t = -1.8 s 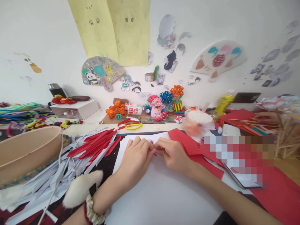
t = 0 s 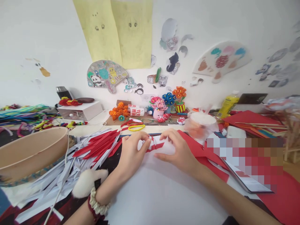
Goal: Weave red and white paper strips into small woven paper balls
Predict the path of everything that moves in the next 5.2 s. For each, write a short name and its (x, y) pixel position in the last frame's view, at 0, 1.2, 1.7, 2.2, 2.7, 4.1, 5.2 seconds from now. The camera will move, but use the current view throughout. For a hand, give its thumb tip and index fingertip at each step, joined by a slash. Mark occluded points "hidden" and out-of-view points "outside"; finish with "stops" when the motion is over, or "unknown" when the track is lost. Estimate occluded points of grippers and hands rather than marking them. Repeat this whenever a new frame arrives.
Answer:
red and white woven paper ball with loose strip ends: (152, 143) (158, 146) (163, 154) (163, 155) (162, 154) (160, 145) (152, 141)
left hand: (150, 140)/(150, 144) (153, 144)/(153, 149) (160, 153)/(159, 158) (160, 150)/(160, 155) (159, 148)/(159, 154) (158, 154)/(157, 139) (154, 148)/(151, 136)
right hand: (154, 155)/(160, 142) (177, 140)/(151, 141) (166, 152)/(156, 159) (166, 155)/(162, 161) (165, 153)/(161, 160) (156, 154)/(157, 132) (159, 152)/(158, 126)

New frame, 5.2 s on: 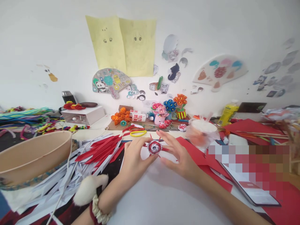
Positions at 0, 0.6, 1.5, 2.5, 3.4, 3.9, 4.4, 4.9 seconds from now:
left hand: (156, 155)/(153, 142) (153, 163)/(155, 147) (155, 157)/(156, 154) (156, 160)/(155, 166) (157, 156)/(158, 155) (159, 161)/(155, 165) (157, 153)/(158, 155) (156, 146)/(157, 150)
right hand: (161, 158)/(160, 132) (161, 151)/(161, 149) (165, 146)/(163, 142) (162, 159)/(162, 163) (163, 154)/(161, 157) (163, 156)/(165, 163) (162, 152)/(162, 156) (161, 148)/(163, 152)

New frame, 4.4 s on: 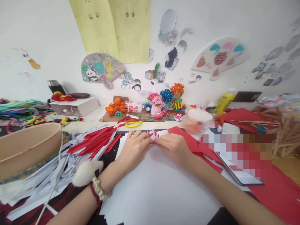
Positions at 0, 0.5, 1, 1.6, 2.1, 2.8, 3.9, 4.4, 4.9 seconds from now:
red and white woven paper ball with loose strip ends: (152, 136) (154, 138) (154, 141) (158, 136) (158, 143) (157, 146) (164, 152) (165, 150) (161, 145)
left hand: (152, 143)/(153, 145) (151, 137)/(152, 141) (153, 135)/(153, 142) (157, 136)/(153, 142) (153, 136)/(150, 142) (152, 134)/(148, 142) (156, 155)/(161, 160) (152, 151)/(162, 159) (151, 141)/(153, 139)
right hand: (157, 142)/(157, 146) (156, 138)/(157, 142) (155, 139)/(159, 143) (150, 145)/(150, 131) (152, 153)/(147, 141) (152, 157)/(145, 139) (158, 171)/(144, 137) (159, 171)/(146, 134) (155, 158)/(150, 130)

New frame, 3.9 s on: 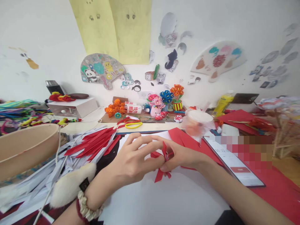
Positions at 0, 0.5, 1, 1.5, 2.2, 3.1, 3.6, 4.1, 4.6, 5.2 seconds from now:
red and white woven paper ball with loose strip ends: (165, 154) (166, 152) (162, 146) (160, 149) (156, 140) (150, 144) (153, 140) (152, 139) (154, 142) (155, 144)
left hand: (158, 157)/(163, 162) (154, 153)/(164, 161) (152, 142)/(154, 140) (159, 147)/(160, 146) (152, 147)/(152, 152) (155, 157)/(150, 164) (151, 149)/(151, 150) (148, 142)/(149, 145) (151, 144)/(153, 145) (153, 139)/(152, 144)
right hand: (160, 173)/(145, 138) (161, 173)/(147, 135) (157, 160)/(150, 131) (154, 159)/(149, 133) (157, 145)/(158, 146) (157, 150)/(161, 158) (159, 145)/(157, 150) (158, 142)/(158, 147) (160, 142)/(160, 147) (150, 156)/(151, 139)

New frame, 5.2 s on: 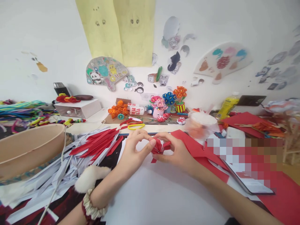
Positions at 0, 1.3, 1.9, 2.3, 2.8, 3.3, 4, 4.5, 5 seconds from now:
red and white woven paper ball with loose strip ends: (157, 146) (159, 148) (159, 148) (162, 148) (162, 147) (155, 142) (153, 145) stops
left hand: (156, 141)/(155, 146) (154, 139)/(152, 147) (157, 144)/(157, 141) (159, 149)/(161, 148) (159, 149)/(162, 149) (155, 149)/(153, 155) (156, 155)/(151, 160) (156, 155)/(152, 159) (156, 155)/(150, 160)
right hand: (153, 158)/(153, 141) (155, 159)/(150, 143) (154, 159)/(150, 142) (155, 154)/(152, 141) (155, 152)/(152, 140) (157, 148)/(161, 146) (160, 155)/(164, 162) (161, 151)/(161, 155) (160, 152)/(163, 159)

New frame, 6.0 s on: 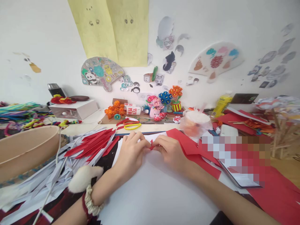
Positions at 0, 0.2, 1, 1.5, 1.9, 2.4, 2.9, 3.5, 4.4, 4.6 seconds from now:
left hand: (147, 145)/(149, 151) (147, 142)/(147, 146) (150, 150)/(151, 152) (147, 152)/(145, 159) (142, 147)/(147, 151) (151, 144)/(150, 145) (148, 141)/(149, 145) (150, 142)/(150, 146) (150, 143)/(151, 147) (152, 146)/(152, 148)
right hand: (154, 146)/(154, 151) (152, 144)/(153, 147) (158, 145)/(156, 152) (153, 153)/(154, 158) (154, 148)/(153, 153) (156, 141)/(156, 146) (153, 142)/(155, 148) (153, 142)/(153, 143) (154, 143)/(155, 147) (156, 143)/(156, 148)

